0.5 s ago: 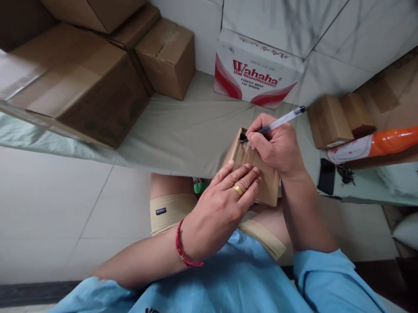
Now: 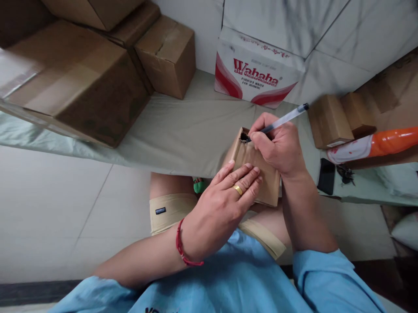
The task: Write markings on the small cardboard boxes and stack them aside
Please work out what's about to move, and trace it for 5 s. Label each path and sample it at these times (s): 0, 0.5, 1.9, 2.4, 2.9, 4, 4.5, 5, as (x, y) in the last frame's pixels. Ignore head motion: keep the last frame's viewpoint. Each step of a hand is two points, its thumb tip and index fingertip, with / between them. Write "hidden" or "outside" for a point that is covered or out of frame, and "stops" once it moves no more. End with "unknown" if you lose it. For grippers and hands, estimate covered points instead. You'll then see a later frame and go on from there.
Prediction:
small cardboard box with torn corner: (256, 167) (256, 166) (260, 163) (263, 161) (263, 150) (273, 159) (259, 152) (210, 152)
black and white pen: (278, 123) (282, 122) (275, 146) stops
black smartphone: (327, 177) (327, 177) (325, 171) hidden hidden hidden (316, 169) (313, 171)
left hand: (254, 196)/(263, 180) (254, 196)/(263, 180) (238, 191)/(248, 185) (243, 190)/(253, 183) (261, 188)/(268, 179) (254, 189)/(267, 179) (237, 185)/(243, 173) (159, 158)/(171, 154)
right hand: (254, 135)/(255, 141) (257, 131)/(259, 140) (316, 176)/(332, 182) unknown

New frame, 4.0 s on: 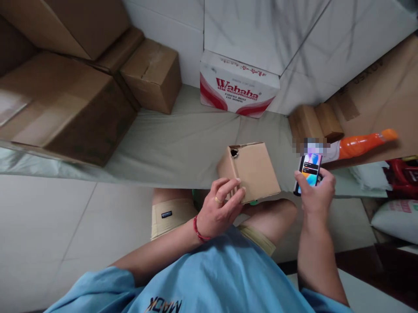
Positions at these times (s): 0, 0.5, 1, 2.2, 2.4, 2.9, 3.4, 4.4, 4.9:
small cardboard box with torn corner: (251, 171) (239, 167) (197, 166) (300, 125) (294, 118) stops
oblong taped cardboard box: (153, 75) (153, 75) (153, 75) (153, 75) (153, 75) (153, 75) (157, 71) (171, 114) (184, 182)
left hand: (237, 199)/(246, 191) (222, 197)/(225, 188) (147, 178)/(159, 171) (199, 165)/(201, 168) (199, 165)/(200, 168) (180, 135)/(173, 128) (174, 95)/(149, 77) (154, 118)/(120, 92) (145, 173)/(151, 174)

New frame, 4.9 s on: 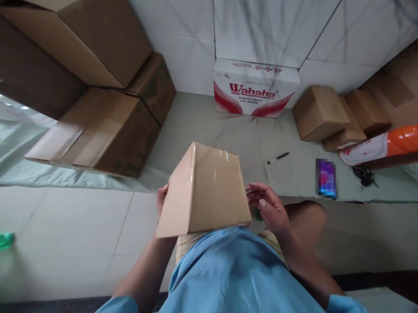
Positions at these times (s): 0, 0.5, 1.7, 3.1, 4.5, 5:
oblong taped cardboard box: (206, 191) (254, 189) (258, 184) (259, 197) (256, 190) (258, 189)
left hand: (171, 183)/(176, 183) (198, 176)/(217, 178) (218, 191)/(216, 178) (227, 222)/(208, 196) (216, 210)/(222, 203) (238, 199)/(237, 183)
right hand: (259, 198)/(249, 187) (291, 197)/(288, 183) (297, 211)/(302, 204) (299, 228)/(301, 200) (286, 203)/(283, 194) (282, 160)/(277, 154)

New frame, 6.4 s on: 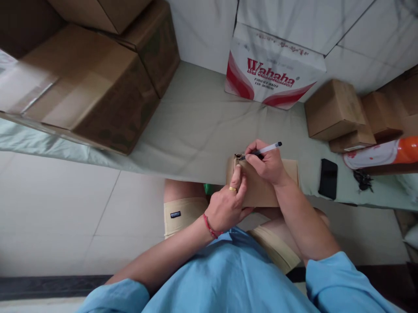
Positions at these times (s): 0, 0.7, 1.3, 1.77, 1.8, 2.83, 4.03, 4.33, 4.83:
oblong taped cardboard box: (263, 184) (262, 185) (262, 185) (263, 185) (263, 185) (266, 180) (266, 178) (267, 177) (281, 178)
black and white pen: (263, 150) (264, 152) (267, 151) (267, 152) (267, 152) (299, 156) stops
black smartphone: (328, 178) (328, 178) (328, 178) (328, 178) (328, 178) (328, 178) (317, 187) (312, 191) (263, 183)
left hand: (246, 207)/(245, 177) (245, 207)/(245, 177) (245, 207)/(244, 177) (244, 207)/(245, 177) (244, 207)/(244, 178) (245, 203)/(242, 174) (232, 200)/(240, 178) stops
right hand: (247, 156)/(247, 158) (250, 156)/(250, 158) (252, 155)/(252, 157) (251, 154)/(251, 156) (252, 154)/(252, 156) (295, 165)/(296, 153) unknown

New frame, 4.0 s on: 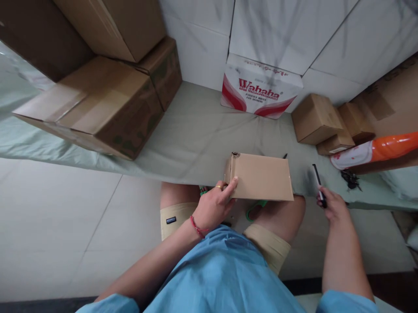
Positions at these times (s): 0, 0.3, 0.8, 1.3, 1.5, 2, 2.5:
oblong taped cardboard box: (260, 177) (260, 176) (274, 176) (274, 176) (258, 176) stops
black smartphone: (304, 181) (299, 183) (256, 174) (253, 175) (308, 172) (317, 174) (318, 171)
left hand: (229, 199)/(236, 178) (229, 198)/(235, 178) (231, 197)/(235, 180) (231, 199)/(234, 182) (229, 202)/(225, 178) (226, 188)/(215, 181) (236, 191)/(226, 180)

